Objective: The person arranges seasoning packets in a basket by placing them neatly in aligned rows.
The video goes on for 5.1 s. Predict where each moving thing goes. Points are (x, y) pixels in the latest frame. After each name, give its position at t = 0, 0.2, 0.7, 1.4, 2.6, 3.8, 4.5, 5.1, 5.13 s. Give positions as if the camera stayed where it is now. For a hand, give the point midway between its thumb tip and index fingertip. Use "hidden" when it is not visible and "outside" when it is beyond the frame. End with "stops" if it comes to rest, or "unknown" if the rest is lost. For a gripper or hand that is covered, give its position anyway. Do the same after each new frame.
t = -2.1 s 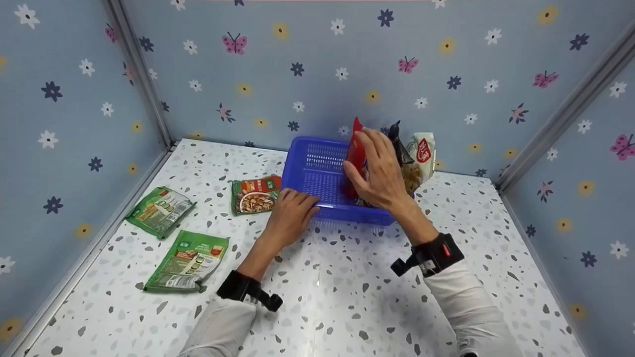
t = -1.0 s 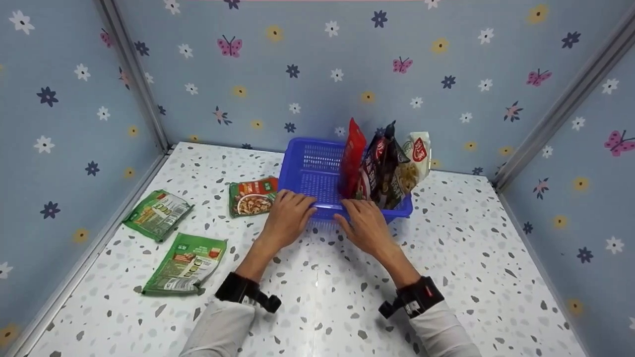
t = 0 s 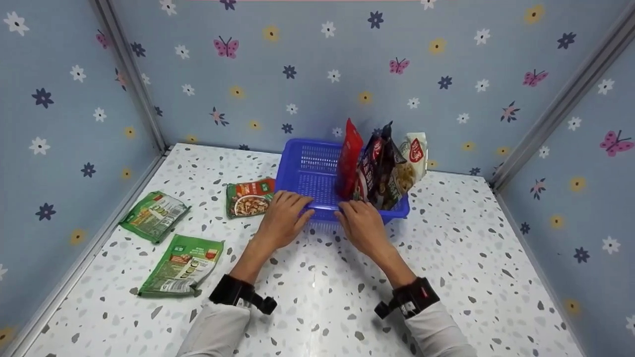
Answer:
orange and green seasoning packet: (250, 198) (250, 198) (250, 198) (255, 199) (250, 203) (242, 167) (304, 177) (329, 189) (329, 189)
left hand: (306, 200) (303, 193) (269, 171) (249, 175) (241, 193) (221, 158) (281, 164) (305, 177) (305, 177)

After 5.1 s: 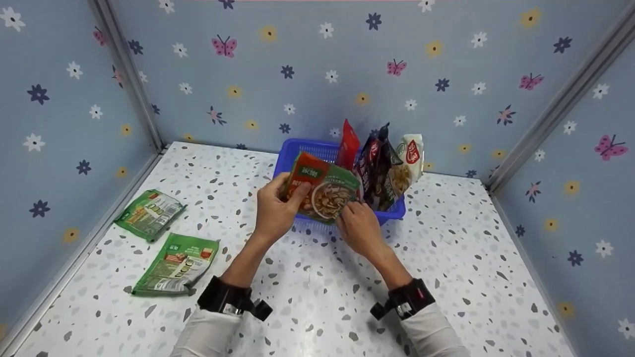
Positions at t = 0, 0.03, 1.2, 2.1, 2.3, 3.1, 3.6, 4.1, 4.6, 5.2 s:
orange and green seasoning packet: (322, 188) (322, 188) (338, 205) (342, 207) (348, 203) (357, 194) (358, 194) (363, 188) (351, 168) (330, 173)
left hand: (301, 177) (301, 177) (319, 191) (313, 187) (306, 184) (304, 199) stops
right hand: (332, 211) (332, 210) (343, 196) (350, 202) (356, 198) (367, 191) (365, 190) (372, 186) (355, 163) (332, 164)

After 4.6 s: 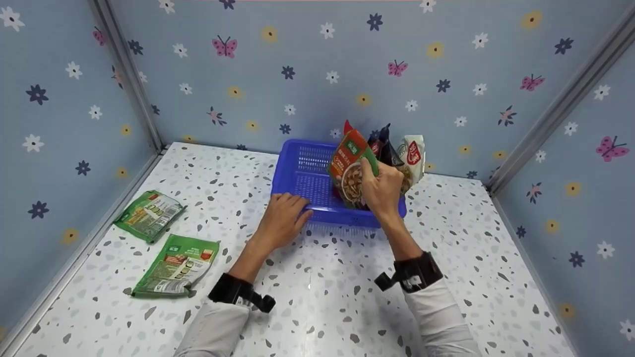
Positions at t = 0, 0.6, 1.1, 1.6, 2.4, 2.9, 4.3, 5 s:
orange and green seasoning packet: (352, 169) (331, 174) (329, 180) (335, 183) stops
right hand: (356, 164) (333, 165) (329, 175) (333, 179) (335, 180) (335, 180) (339, 198) (332, 206)

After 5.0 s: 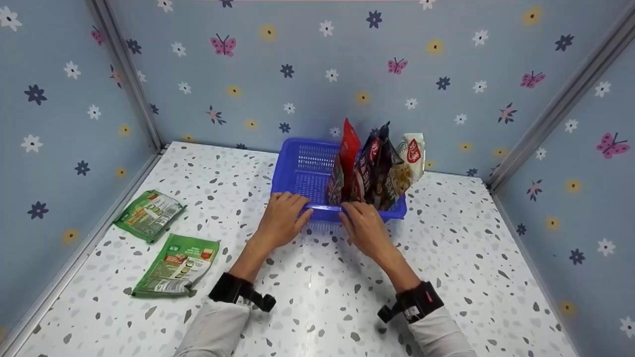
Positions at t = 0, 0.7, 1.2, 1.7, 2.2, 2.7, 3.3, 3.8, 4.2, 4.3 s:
green soup seasoning packet: (177, 266) (177, 266) (177, 266) (177, 266) (184, 266) (184, 267) (193, 265) (223, 256) (267, 238) (280, 234)
left hand: (305, 201) (303, 202) (275, 205) (219, 219) (181, 233) (176, 241) (178, 240) (216, 233) (257, 220) (268, 216)

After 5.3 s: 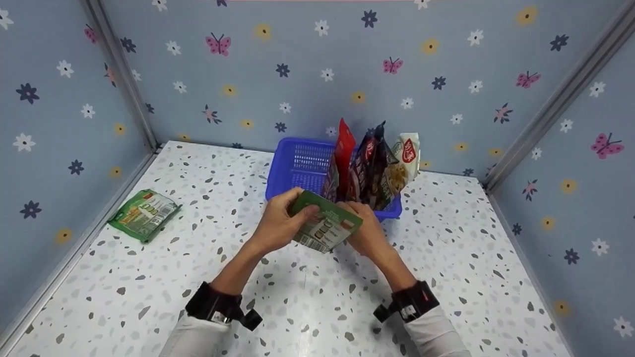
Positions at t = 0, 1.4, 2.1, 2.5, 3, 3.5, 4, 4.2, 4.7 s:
green soup seasoning packet: (323, 222) (325, 221) (333, 217) (339, 214) (340, 214) (340, 213) (338, 210) (338, 208) (329, 194)
left hand: (310, 203) (312, 202) (324, 211) (330, 222) (330, 224) (329, 225) (328, 219) (326, 213) (316, 196)
right hand: (329, 209) (333, 215) (345, 209) (353, 204) (352, 205) (352, 204) (352, 199) (351, 195) (346, 197)

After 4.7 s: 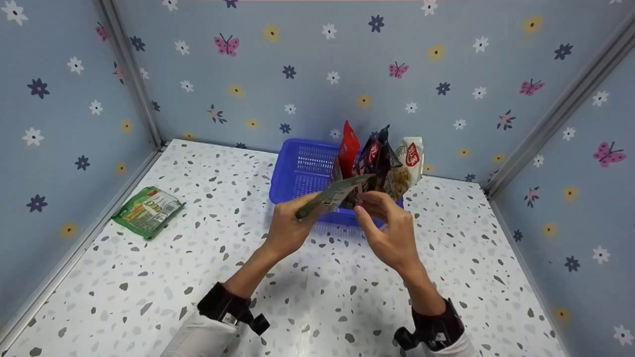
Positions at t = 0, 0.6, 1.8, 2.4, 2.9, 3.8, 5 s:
green soup seasoning packet: (333, 195) (336, 196) (347, 209) (350, 207) (361, 202) (368, 203) (365, 208)
left hand: (320, 197) (312, 194) (326, 204) (330, 206) (338, 220) (292, 197) (290, 199)
right hand: (350, 198) (346, 202) (348, 206) (350, 207) (362, 201) stops

